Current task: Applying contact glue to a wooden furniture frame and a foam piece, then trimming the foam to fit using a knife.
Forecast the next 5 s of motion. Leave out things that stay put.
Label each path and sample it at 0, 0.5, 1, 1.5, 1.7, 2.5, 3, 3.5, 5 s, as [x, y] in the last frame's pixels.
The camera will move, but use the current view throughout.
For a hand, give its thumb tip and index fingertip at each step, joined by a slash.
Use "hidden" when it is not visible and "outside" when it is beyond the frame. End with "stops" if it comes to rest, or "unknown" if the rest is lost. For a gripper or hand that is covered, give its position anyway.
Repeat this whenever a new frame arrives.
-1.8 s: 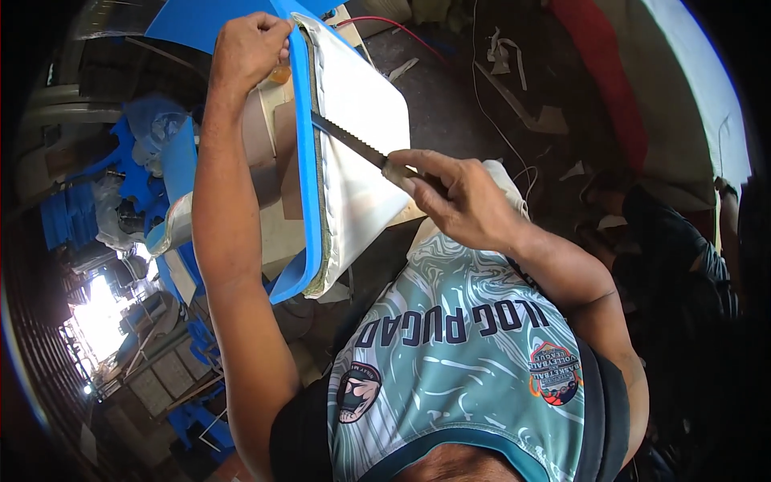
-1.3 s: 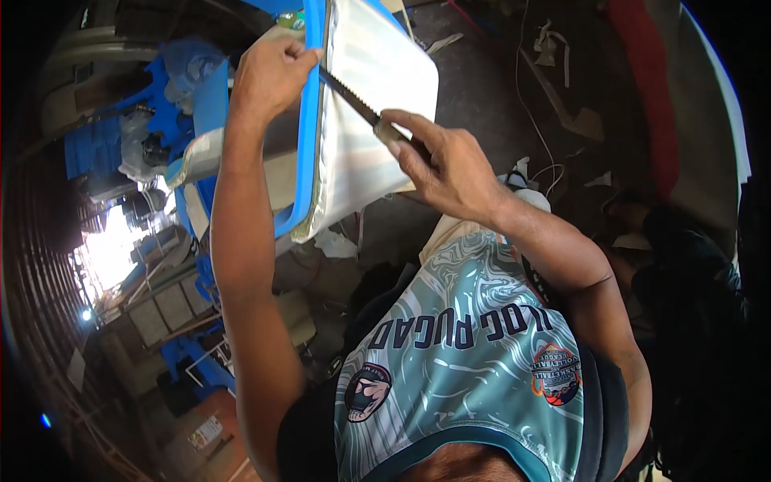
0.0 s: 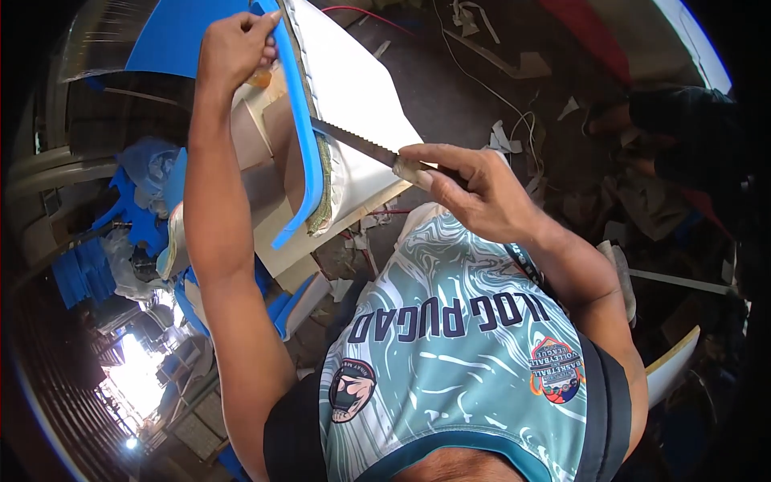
serrated knife: [385, 157] [357, 177] [309, 129] [381, 145] [392, 155] [426, 166] [410, 173] [452, 176] [459, 151]
blue foam edge strip: [301, 120] [273, 110] [283, 106] [327, 107] [337, 108] [378, 83] [373, 86] [428, 85] [457, 75]
left hand: [280, 15]/[270, 34] [290, 136]/[277, 150] [288, 120]/[277, 130] [325, 75]/[313, 86] [336, 67]/[323, 77] [373, 116]/[364, 112] [367, 106]/[358, 105] [410, 130]/[401, 107] [447, 104]/[442, 99]
right hand: [427, 175]/[408, 159] [397, 201]/[375, 166] [336, 141]/[325, 128] [416, 162]/[400, 146] [425, 173]/[410, 157] [455, 191]/[441, 170] [443, 216]/[435, 179] [468, 221]/[473, 191] [462, 184]/[467, 186]

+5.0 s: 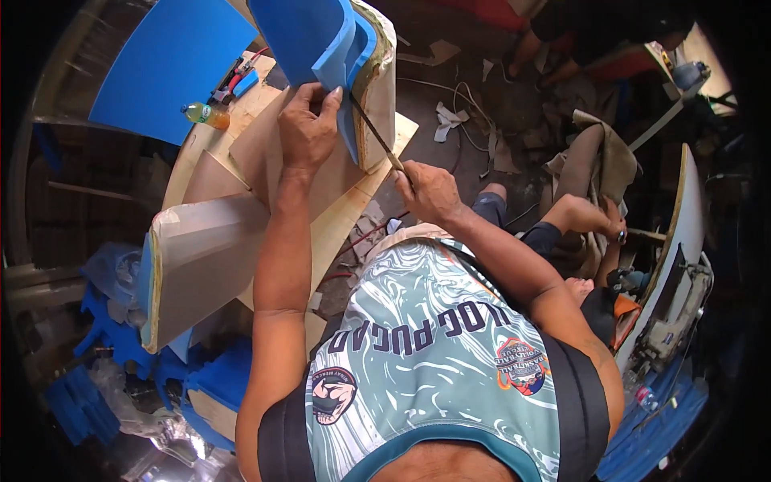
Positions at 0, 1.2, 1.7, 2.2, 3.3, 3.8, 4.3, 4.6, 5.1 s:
serrated knife: [381, 142] [391, 109] [395, 147] [400, 154] [387, 156] [392, 173] [393, 178] [386, 167] [383, 161]
blue foam edge strip: [337, 58] [373, 55] [359, 57] [362, 62] [354, 92] [308, 86] [297, 87] [298, 87] [273, 125]
left hand: [339, 92]/[333, 91] [372, 82]/[368, 80] [357, 82]/[353, 81] [360, 80]/[359, 76] [367, 117]/[359, 121] [368, 136]/[365, 133] [366, 141]/[364, 139] [364, 144]/[362, 143] [365, 157]/[362, 157]
right hand: [398, 176]/[406, 177] [399, 135]/[406, 134] [403, 178]/[409, 177] [405, 181]/[413, 183] [390, 173]/[398, 174] [399, 191]/[406, 192] [398, 194]/[403, 196] [391, 179]/[399, 182] [388, 174]/[394, 175]

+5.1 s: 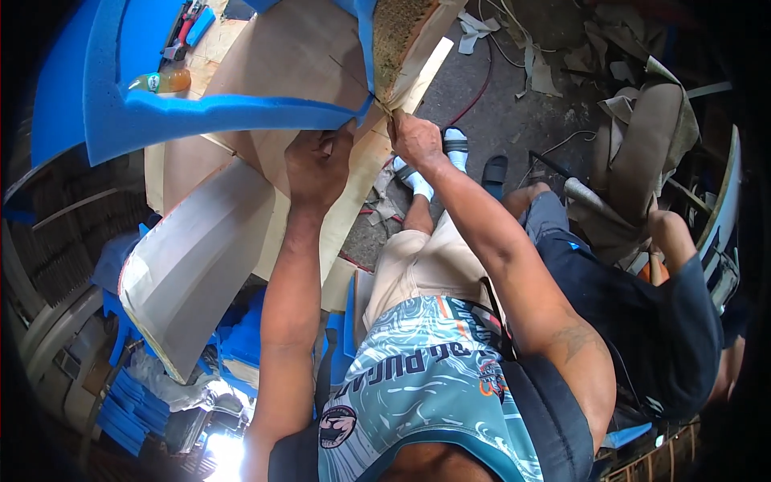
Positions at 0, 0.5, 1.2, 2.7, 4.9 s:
serrated knife: [382, 105] [385, 112] [393, 116] [554, 109] hidden
blue foam edge strip: [205, 114] [199, 129] [200, 133] hidden hidden
left hand: [350, 125]/[346, 123] [350, 140]/[346, 136] [348, 154]/[344, 147] unknown
right hand: [390, 122]/[399, 121] [400, 135]/[410, 136] [411, 141]/[419, 141] [545, 134]/[546, 140] unknown

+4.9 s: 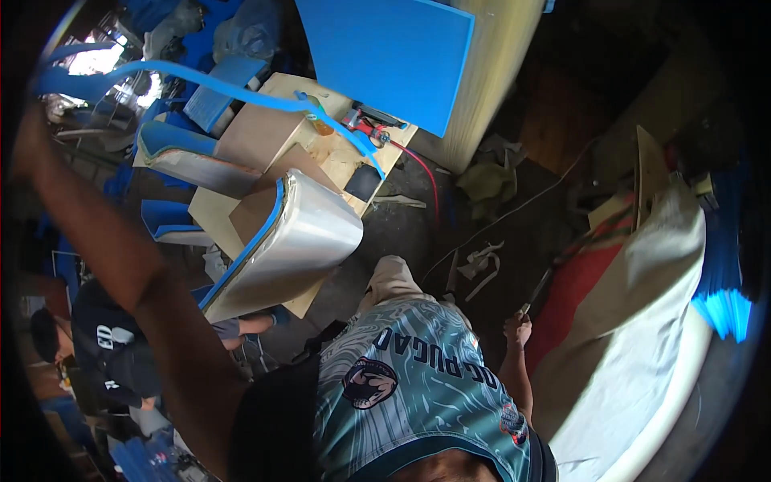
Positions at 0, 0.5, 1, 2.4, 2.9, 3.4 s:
serrated knife: [534, 295] [514, 223] [493, 191] [360, 169] [342, 154] [342, 154]
blue foam edge strip: hidden [235, 107] [231, 39] [234, 74] stops
right hand: [517, 309]/[514, 313] [506, 253]/[500, 257] [493, 225]/[491, 233] [397, 178]/[397, 178] [382, 171]/[385, 170] [432, 157]/[428, 159]

